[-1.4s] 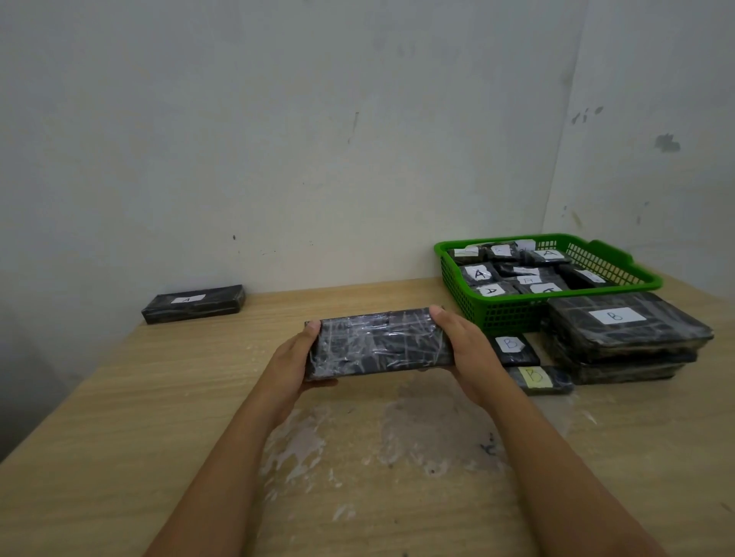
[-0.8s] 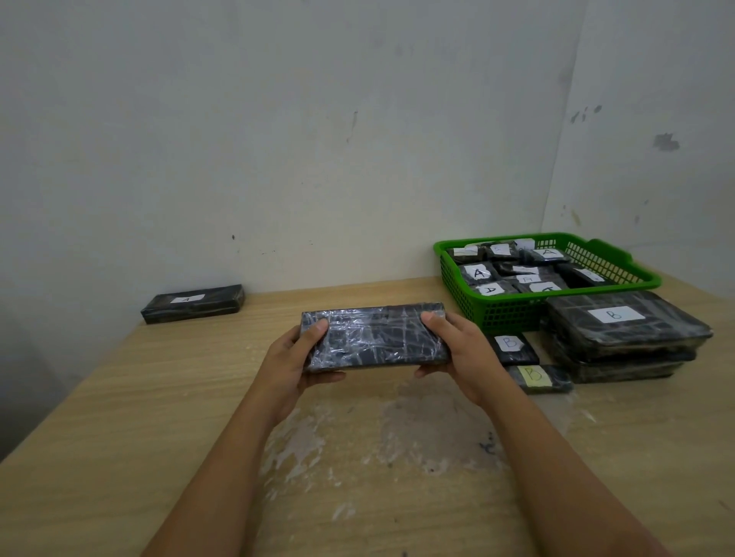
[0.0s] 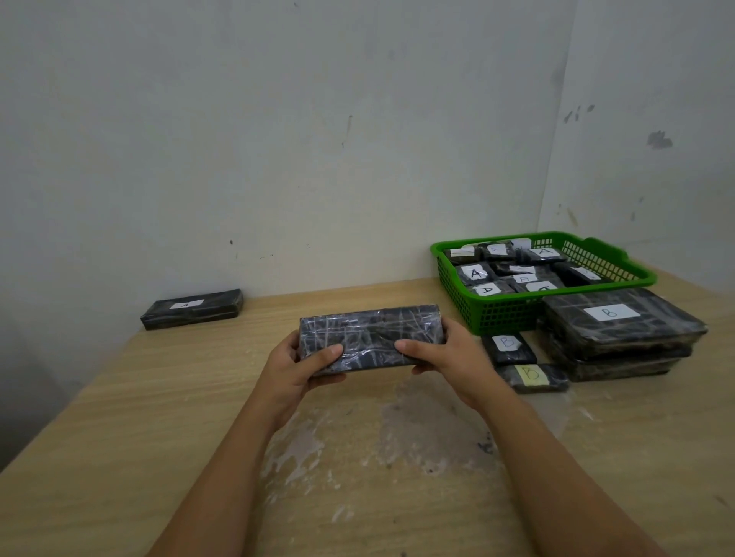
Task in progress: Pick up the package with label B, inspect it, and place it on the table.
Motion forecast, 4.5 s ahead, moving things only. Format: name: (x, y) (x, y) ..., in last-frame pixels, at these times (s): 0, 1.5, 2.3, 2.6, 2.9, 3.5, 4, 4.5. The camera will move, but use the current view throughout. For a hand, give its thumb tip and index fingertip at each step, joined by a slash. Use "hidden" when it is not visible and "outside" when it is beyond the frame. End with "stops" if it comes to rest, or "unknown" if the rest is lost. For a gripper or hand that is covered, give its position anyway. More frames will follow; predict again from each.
left hand: (336, 351)/(331, 331) (347, 334)/(337, 329) (338, 333)/(319, 317) (345, 337)/(330, 324) (357, 344)/(342, 334) (373, 349)/(342, 339) (365, 344)/(338, 340) (354, 341)/(346, 340)
right hand: (397, 346)/(411, 327) (392, 321)/(420, 327) (406, 317)/(416, 311) (415, 312)/(413, 311) (417, 315)/(416, 315) (393, 330)/(422, 311) (380, 336)/(427, 311) (410, 318)/(434, 308)

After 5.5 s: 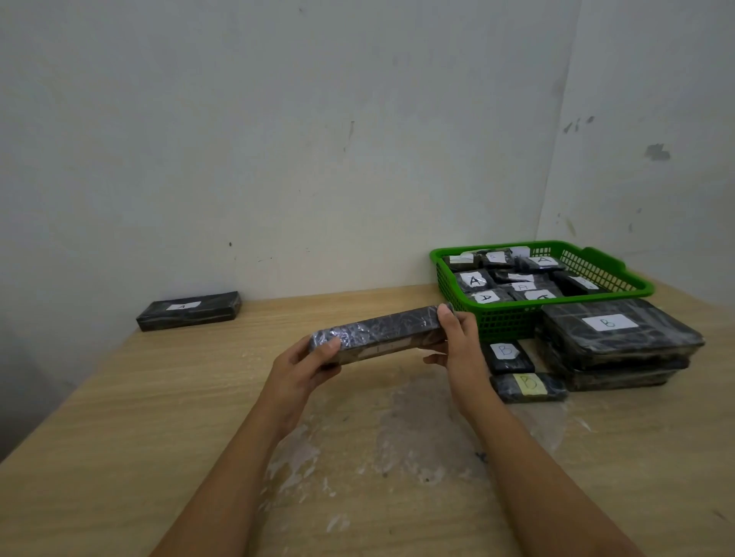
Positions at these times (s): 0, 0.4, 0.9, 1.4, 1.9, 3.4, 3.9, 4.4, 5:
long black wrapped package labeled B: (384, 335) (375, 339) (371, 350) (380, 347) (357, 352) (368, 337) (368, 347) stops
left hand: (342, 341)/(342, 341) (341, 343)/(339, 346) (359, 357)/(331, 354) (361, 358)/(340, 344) (323, 330)/(323, 335) (340, 333)/(347, 326) (350, 339)/(360, 339) stops
right hand: (440, 307)/(439, 318) (423, 315)/(433, 323) (384, 339)/(425, 328) (395, 328)/(434, 323) (406, 323)/(405, 327) (369, 352)/(376, 315) (370, 344)/(368, 331) (381, 340)/(369, 341) (376, 347)/(366, 337)

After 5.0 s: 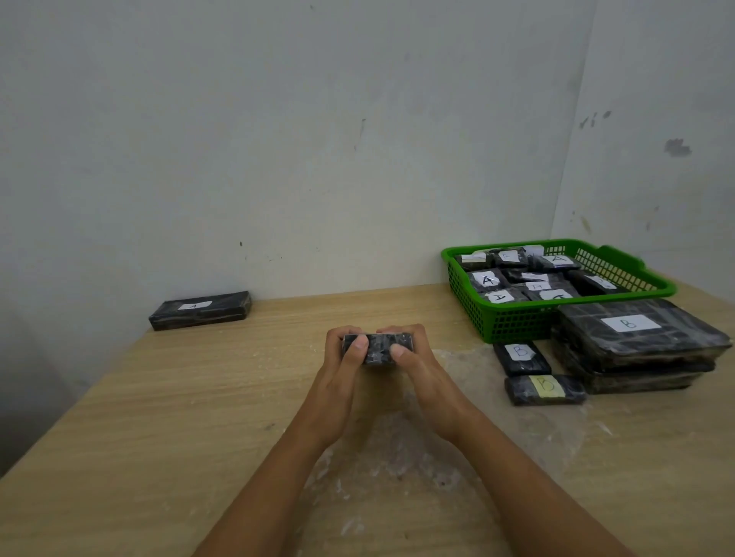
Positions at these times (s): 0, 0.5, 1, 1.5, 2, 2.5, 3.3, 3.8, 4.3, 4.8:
long black wrapped package labeled B: (378, 349) (379, 351) (380, 350) (368, 349) (371, 369) (386, 356) (381, 351) stops
left hand: (363, 337)/(368, 337) (373, 349)/(370, 338) (366, 342)/(373, 338) (338, 314)/(352, 322) (369, 366)/(351, 335) (362, 330)/(366, 312) (371, 341)/(372, 342) (366, 342)/(372, 345) stops
right hand: (390, 347)/(380, 338) (400, 345)/(383, 338) (391, 341)/(383, 342) (378, 353)/(376, 330) (384, 333)/(396, 317) (400, 348)/(412, 288) (396, 339)/(385, 342) (382, 343)/(385, 347) (397, 339)/(386, 347) (388, 350)/(382, 349)

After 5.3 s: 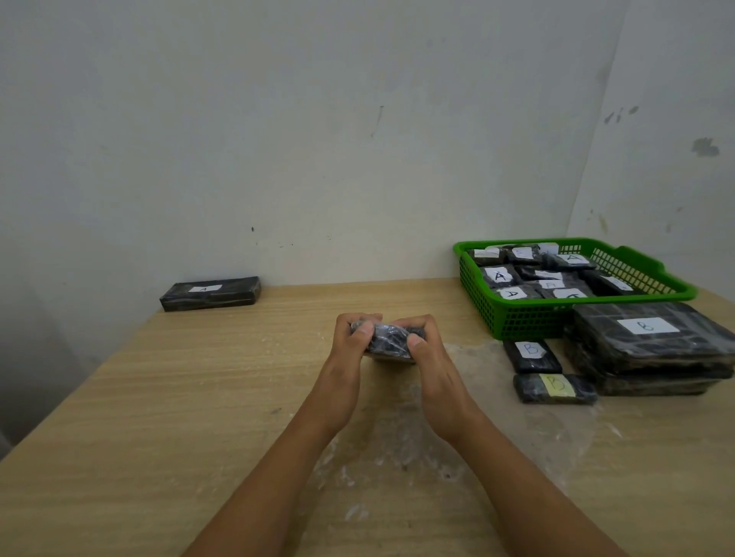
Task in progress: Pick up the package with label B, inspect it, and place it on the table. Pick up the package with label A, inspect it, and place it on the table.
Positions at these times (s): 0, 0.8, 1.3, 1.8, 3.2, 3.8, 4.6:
long black wrapped package labeled B: (388, 342) (402, 358) (456, 370) (602, 411) (673, 432) stops
left hand: (373, 321)/(385, 325) (362, 360)/(386, 335) (403, 368)/(399, 348) (511, 359)/(509, 357) (434, 368)/(435, 365) (258, 334)/(256, 330) (197, 284)/(175, 301)
right hand: (408, 335)/(389, 333) (430, 323)/(445, 315) (496, 340)/(513, 332) (698, 402)/(702, 403) (628, 362)/(632, 373) (283, 347)/(290, 332) (259, 319)/(263, 310)

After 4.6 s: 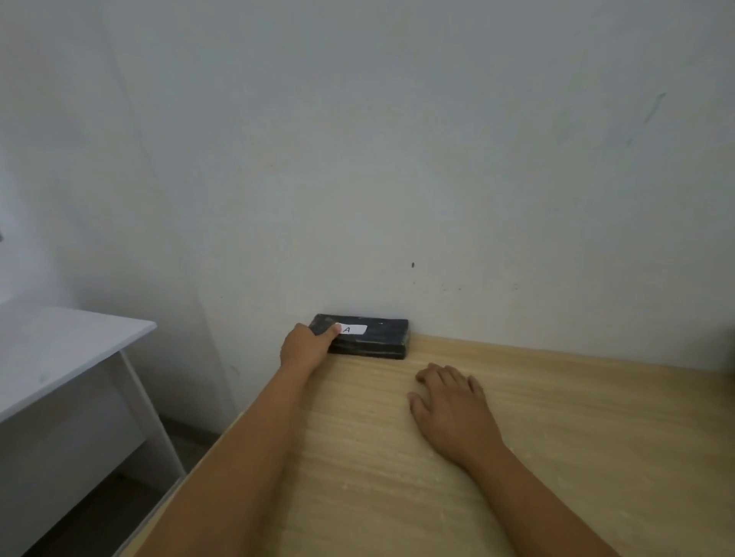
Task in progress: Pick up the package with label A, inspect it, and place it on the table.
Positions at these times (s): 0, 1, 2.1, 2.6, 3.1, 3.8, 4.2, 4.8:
long black wrapped package labeled A: (358, 335) (549, 431) outside outside outside outside outside outside
left hand: (341, 323)/(316, 337) (519, 438)/(475, 404) (727, 513)/(628, 429) (734, 517)/(633, 438) outside/(629, 452) (697, 488)/(638, 452) (696, 490)/(636, 453) outside/(666, 460)
right hand: (413, 389)/(416, 373) (640, 472)/(665, 444) outside outside outside outside outside outside

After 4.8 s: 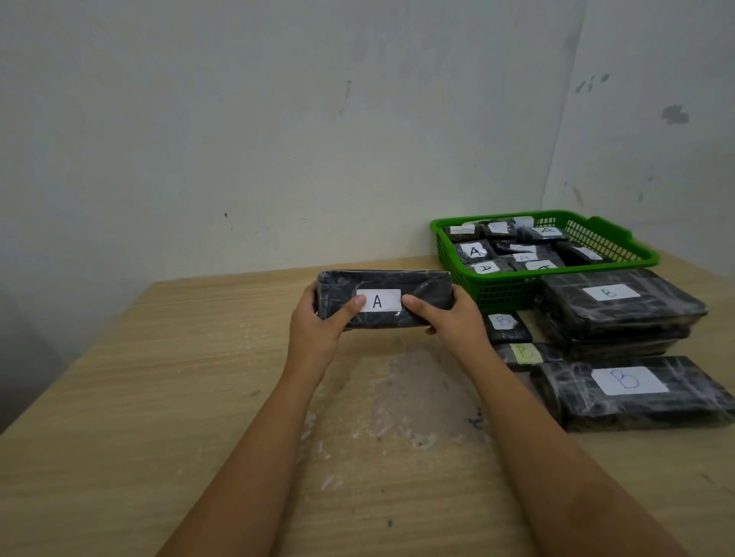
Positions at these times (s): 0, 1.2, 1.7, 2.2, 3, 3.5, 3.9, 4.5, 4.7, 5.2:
long black wrapped package labeled A: (385, 299) (402, 305) (396, 302) (383, 299) (383, 296) (381, 295) (381, 293) (387, 304) stops
left hand: (361, 296)/(341, 282) (389, 312)/(355, 286) (358, 291)/(350, 287) (335, 284)/(336, 285) (352, 308)/(335, 280) (348, 291)/(333, 291) (356, 291)/(342, 296) (371, 302)/(342, 304) stops
right hand: (405, 296)/(427, 287) (402, 287)/(457, 279) (408, 284)/(452, 273) (424, 283)/(437, 277) (428, 282)/(441, 265) (417, 289)/(432, 269) (414, 285)/(429, 277) (394, 296)/(441, 279) (395, 297)/(454, 282) (402, 297)/(447, 285)

